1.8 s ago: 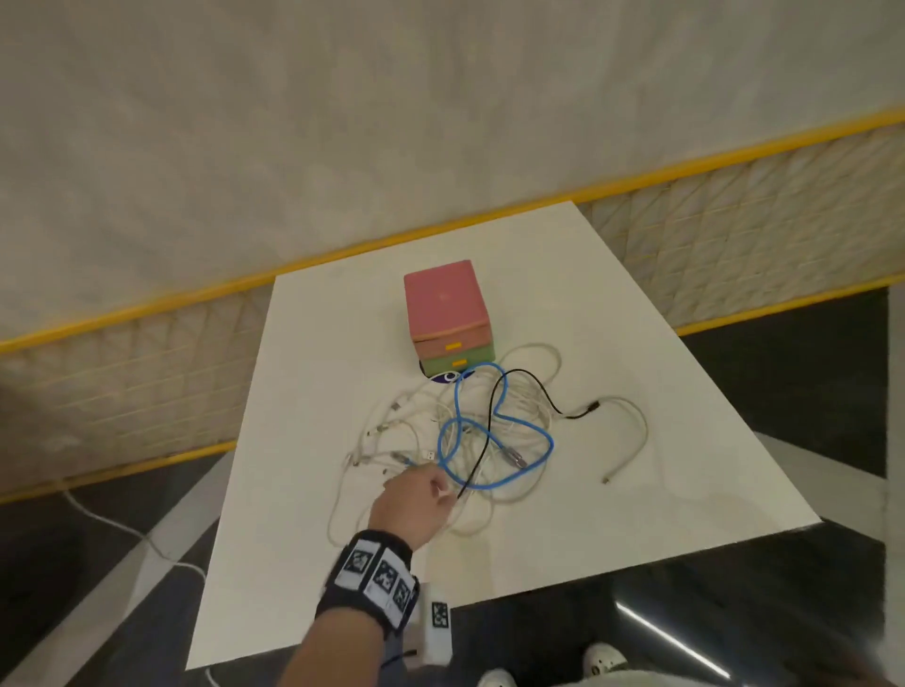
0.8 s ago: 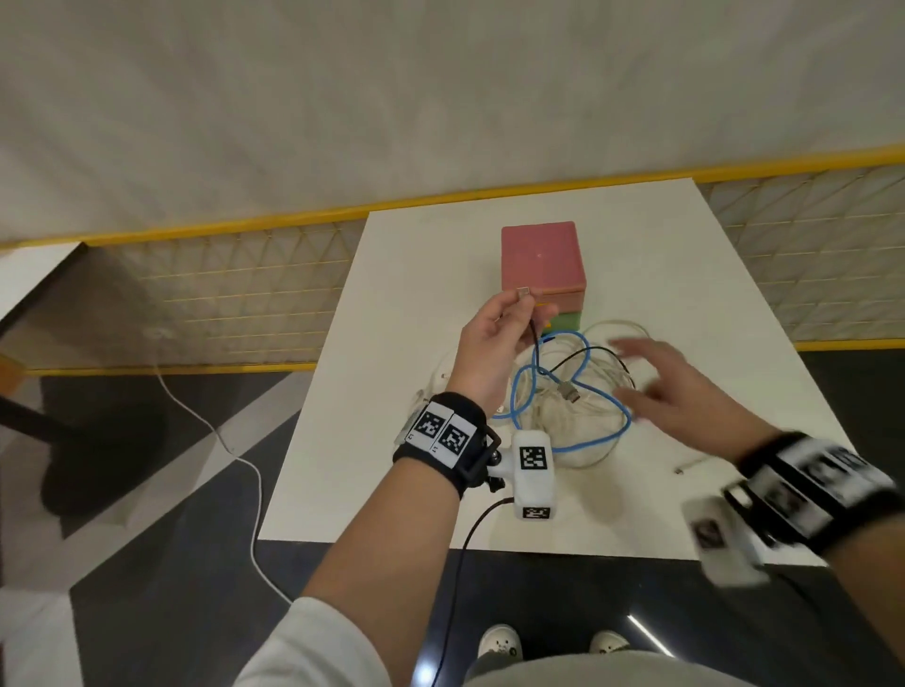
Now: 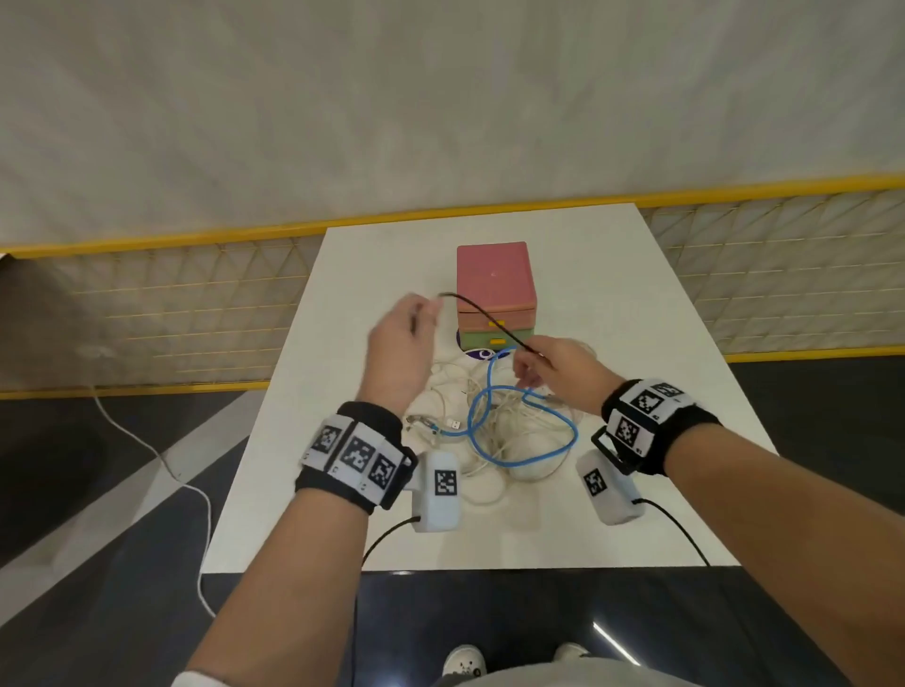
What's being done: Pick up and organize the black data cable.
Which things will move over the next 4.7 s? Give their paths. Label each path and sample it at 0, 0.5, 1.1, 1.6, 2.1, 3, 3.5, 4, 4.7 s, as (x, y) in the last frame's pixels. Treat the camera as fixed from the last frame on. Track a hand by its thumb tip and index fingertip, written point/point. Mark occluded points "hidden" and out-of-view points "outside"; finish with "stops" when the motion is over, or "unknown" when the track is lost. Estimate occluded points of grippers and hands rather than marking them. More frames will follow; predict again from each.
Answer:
black data cable: (481, 312) (492, 361) (416, 429) (413, 491) (411, 484) (444, 449) (463, 494) (406, 557) (442, 559)
blue data cable: (516, 421) (516, 421) (516, 421) (516, 421) (494, 383) (460, 414) (519, 427) (502, 436) (481, 416)
left hand: (436, 298)/(438, 323) (439, 283)/(433, 248) (426, 287)/(456, 291) (419, 353)/(446, 364) (438, 364)/(461, 375) (473, 311)/(472, 315) (453, 271)/(458, 259) (451, 276)/(458, 244) (477, 293)/(457, 320)
right hand: (524, 350)/(516, 368) (470, 428)/(492, 433) (425, 467)/(431, 486) (507, 473)/(515, 459) (522, 401)/(516, 385) (478, 386)/(480, 386) (512, 355)/(517, 380) (490, 325)/(491, 348) (489, 329)/(487, 353)

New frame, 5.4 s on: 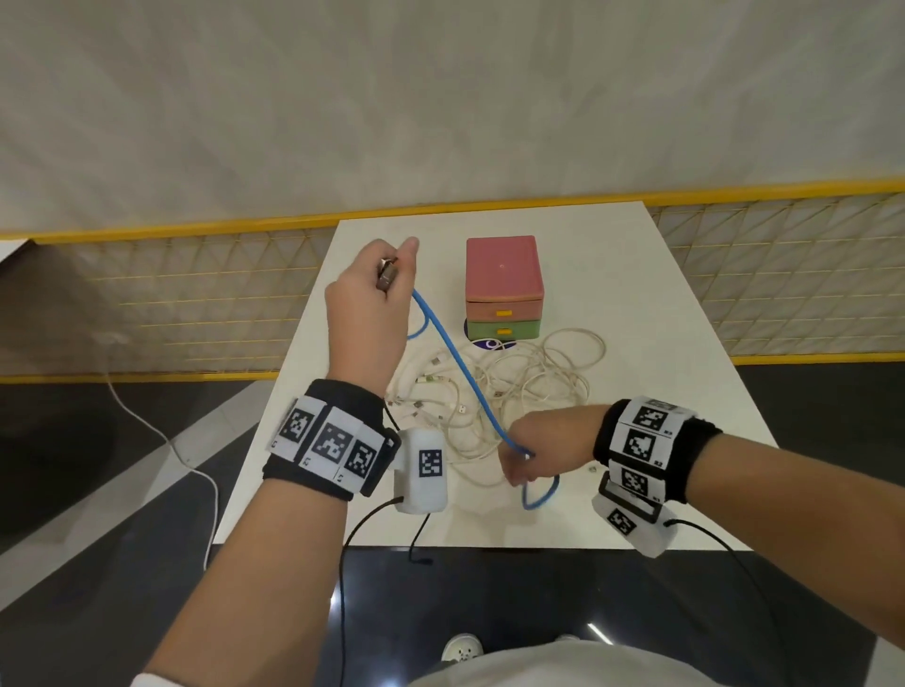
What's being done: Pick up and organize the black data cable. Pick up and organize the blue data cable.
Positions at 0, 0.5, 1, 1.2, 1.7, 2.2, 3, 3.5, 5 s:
black data cable: (421, 527) (422, 549) (411, 405) (425, 402) (454, 478) (425, 423) (466, 431) (479, 415) (434, 531)
blue data cable: (481, 397) (548, 441) (469, 481) (478, 484) (476, 481) (462, 455) (488, 434) (496, 416) (454, 513)
white data cable: hidden hidden hidden hidden hidden (579, 406) (553, 392) (518, 355) (518, 273)
left hand: (412, 243)/(402, 281) (485, 396)/(484, 380) (476, 276)/(460, 320) (466, 238)/(458, 286) (432, 216)/(429, 271) (472, 275)/(466, 288) (503, 302)/(501, 299) (483, 265)/(490, 301) (528, 276)/(527, 270)
right hand: (514, 471)/(516, 482) (488, 404)/(489, 413) (457, 406)/(460, 341) (431, 432)/(421, 428) (477, 491)/(478, 498) (615, 395)/(604, 401) (549, 361)/(554, 373) (524, 357)/(529, 381) (535, 276)/(542, 298)

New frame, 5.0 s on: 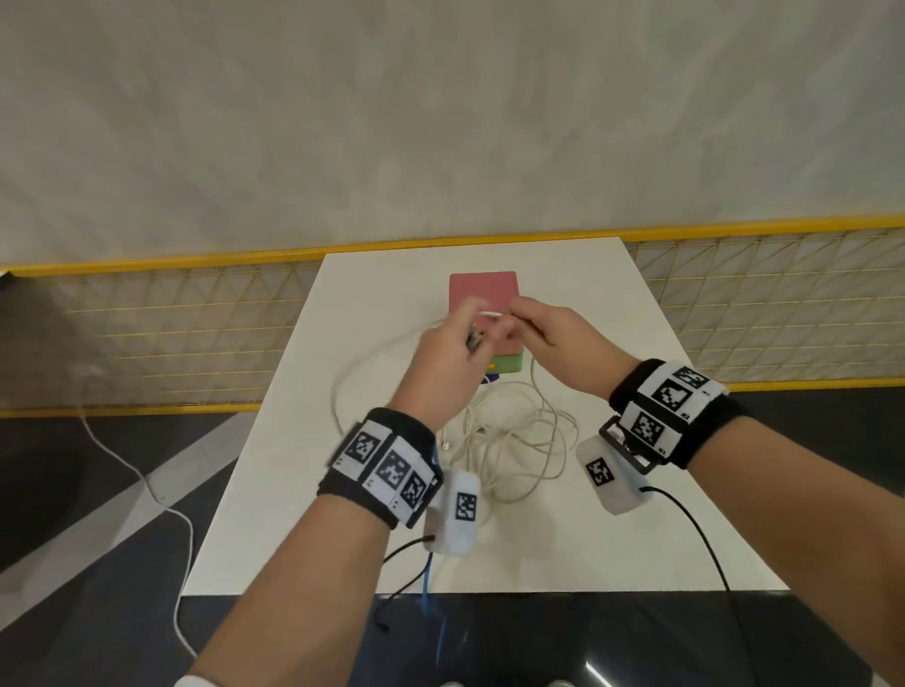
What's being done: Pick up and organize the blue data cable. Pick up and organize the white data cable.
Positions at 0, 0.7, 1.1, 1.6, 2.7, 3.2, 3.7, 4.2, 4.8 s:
black data cable: (410, 584) (439, 551) (410, 579) (445, 560) (462, 536) (483, 503) (436, 468) hidden hidden
blue data cable: (427, 569) (433, 551) (420, 572) (433, 560) (441, 578) (459, 582) (436, 466) (382, 485) (384, 502)
white data cable: (495, 314) (483, 307) (480, 336) (497, 294) (519, 581) (523, 567) (508, 568) (459, 610) (426, 626)
white data cable: hidden hidden hidden hidden hidden hidden (526, 437) (526, 437) (500, 432)
left hand: (504, 319)/(503, 313) (459, 285)/(448, 307) (438, 296)/(434, 257) (455, 296)/(449, 317) (481, 316)/(497, 298) (469, 297)/(482, 297) (366, 258)/(375, 259) (407, 331)/(421, 334) (416, 367)/(429, 365)
right hand: (511, 318)/(519, 340) (498, 320)/(506, 338) (527, 356)/(503, 368) (540, 347)/(535, 368) (427, 458)/(403, 418) (417, 428)/(421, 382) (468, 523)/(482, 539) (475, 517)/(466, 518) (476, 471)/(449, 479)

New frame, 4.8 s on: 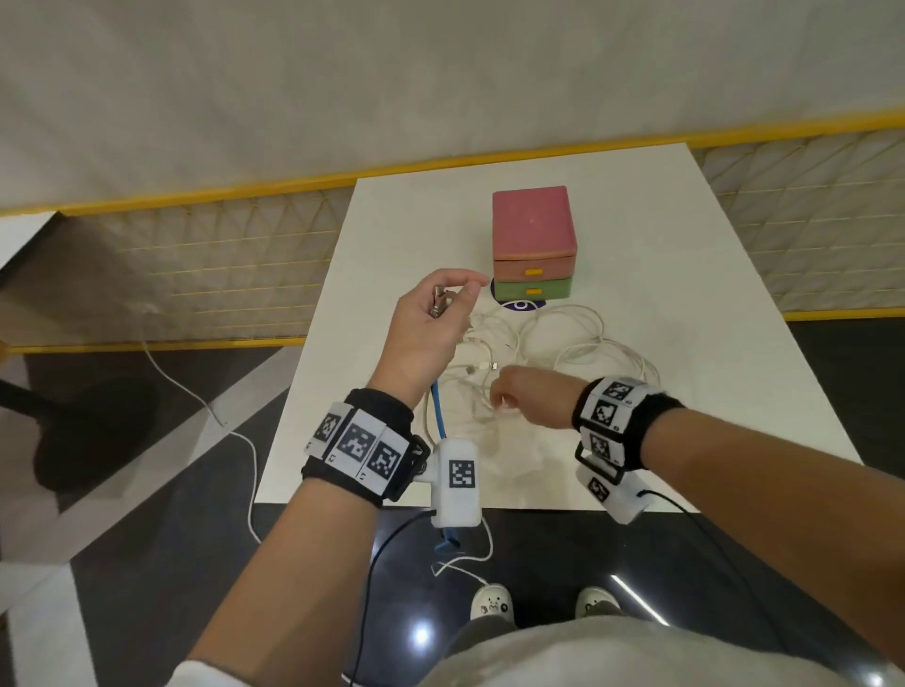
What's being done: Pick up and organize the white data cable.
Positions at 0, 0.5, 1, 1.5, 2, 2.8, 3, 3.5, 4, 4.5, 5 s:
black data cable: hidden hidden hidden (521, 479) (483, 526) (472, 470) (460, 488) (494, 479) (488, 485) (485, 490) (523, 460)
blue data cable: (440, 422) (453, 419) (471, 393) (501, 474) (510, 496) (481, 477) (475, 488) (511, 480) (509, 482) (503, 487) (511, 488)
white data cable: (486, 535) (508, 523) (488, 509) (525, 534) (585, 524) (461, 483) (459, 505) (503, 499) (495, 499) (495, 505) (504, 512)
white data cable: (559, 354) (557, 262) (536, 252) (525, 280) (585, 264) (557, 234) (554, 247) (553, 218) (562, 221) (545, 464) (596, 567)
left hand: (469, 285)/(482, 283) (525, 308)/(523, 327) (518, 254)/(500, 247) (472, 184)/(485, 223) (575, 276)/(565, 304) (502, 202)/(493, 224) (509, 222)/(495, 192) (490, 190)/(480, 186) (515, 194)/(509, 207) (510, 200)/(509, 206) (490, 173)/(497, 189)
right hand: (527, 396)/(498, 404) (582, 258)/(568, 258) (552, 267)/(538, 280) (526, 321)/(533, 345) (581, 259)/(582, 288) (582, 274)/(565, 293) (587, 276)/(577, 298) (589, 260)/(582, 283) (582, 260)/(576, 278) (589, 410)/(562, 411) (507, 422)/(488, 425)

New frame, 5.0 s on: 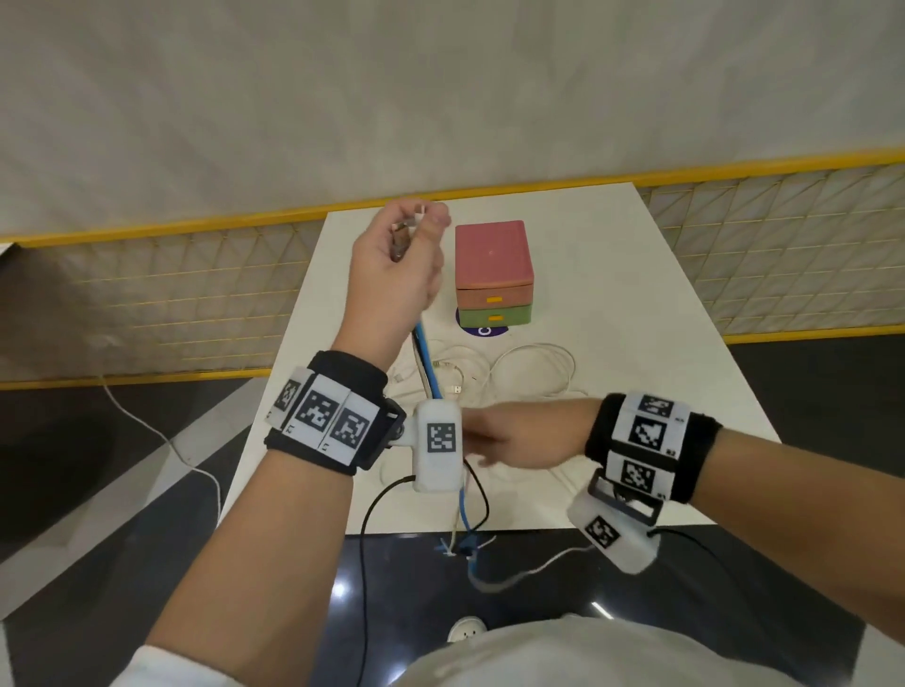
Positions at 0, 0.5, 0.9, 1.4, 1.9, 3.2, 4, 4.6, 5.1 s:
black data cable: (474, 476) (486, 481) (458, 480) (449, 491) (460, 498) (434, 400) (434, 512) (425, 503) (424, 516)
blue data cable: (462, 503) (480, 518) (446, 484) (402, 424) (438, 497) (449, 506) (438, 499) (431, 494) (436, 506)
white data cable: (455, 527) (468, 538) (459, 532) (438, 538) (427, 510) (421, 523) (423, 517) (422, 499) (430, 525)
white data cable: (530, 569) (496, 547) (494, 511) (488, 491) (495, 496) (493, 506) (477, 521) (467, 511) (473, 511)
white data cable: (530, 368) (530, 368) (530, 368) (462, 347) (405, 257) (497, 257) (444, 266) (448, 245) (447, 227)
left hand: (436, 210)/(442, 225) (477, 248)/(481, 260) (430, 279)/(416, 311) (425, 290)/(412, 323) (412, 274)/(423, 279) (513, 306)/(507, 324) (380, 225)/(371, 253) (362, 207)/(359, 211) (452, 240)/(410, 175)
right hand: (463, 442)/(446, 446) (465, 426)/(421, 385) (524, 409)/(508, 415) (470, 385)/(463, 380) (462, 362)/(446, 365) (508, 287)/(508, 280) (512, 322)/(507, 341) (500, 287)/(498, 306) (470, 253)/(461, 272)

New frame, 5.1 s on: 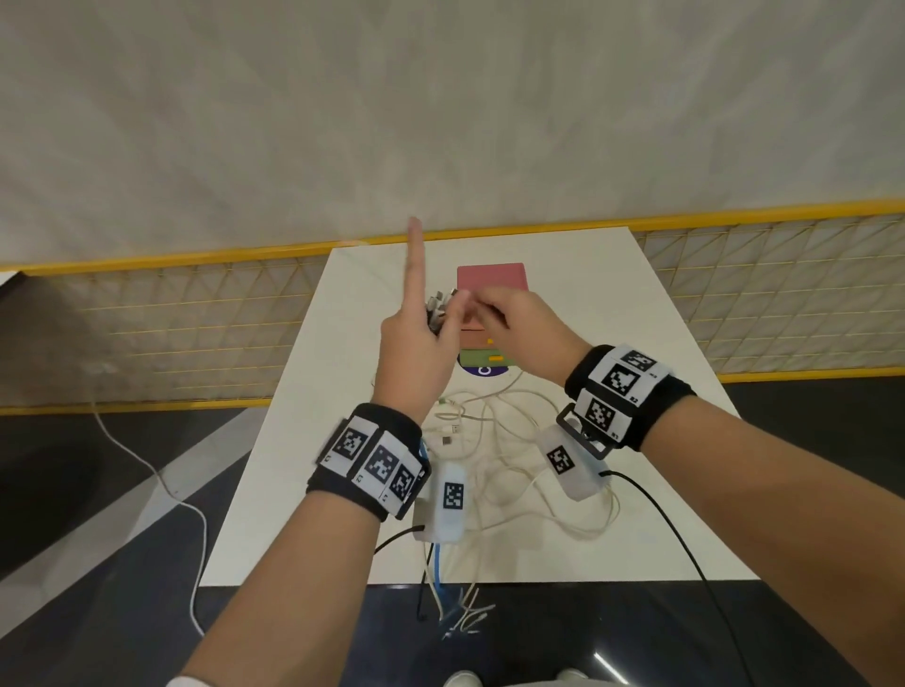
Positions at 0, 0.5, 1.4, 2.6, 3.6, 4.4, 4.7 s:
black data cable: (424, 574) (416, 566) (406, 601) (461, 531) (434, 552) (449, 526) (446, 517)
blue data cable: (437, 562) (427, 556) (421, 576) (452, 554) (389, 459) (439, 523) (439, 520)
white data cable: (460, 297) (345, 303) (486, 431) (480, 569) (460, 548) (469, 538) (473, 522)
white data cable: (523, 475) (523, 475) (523, 475) (523, 475) (449, 404) (486, 388) (502, 376)
left hand: (457, 290)/(418, 229) (440, 284)/(429, 265) (490, 327)/(501, 311) (446, 304)/(447, 335) (414, 327)/(415, 337) (415, 257)/(420, 295) (430, 255)/(413, 286)
right hand: (474, 301)/(464, 318) (473, 299)/(470, 325) (482, 358)/(504, 373) (523, 437)/(513, 442) (468, 356)/(472, 361) (456, 348)/(448, 364) (490, 345)/(494, 363)

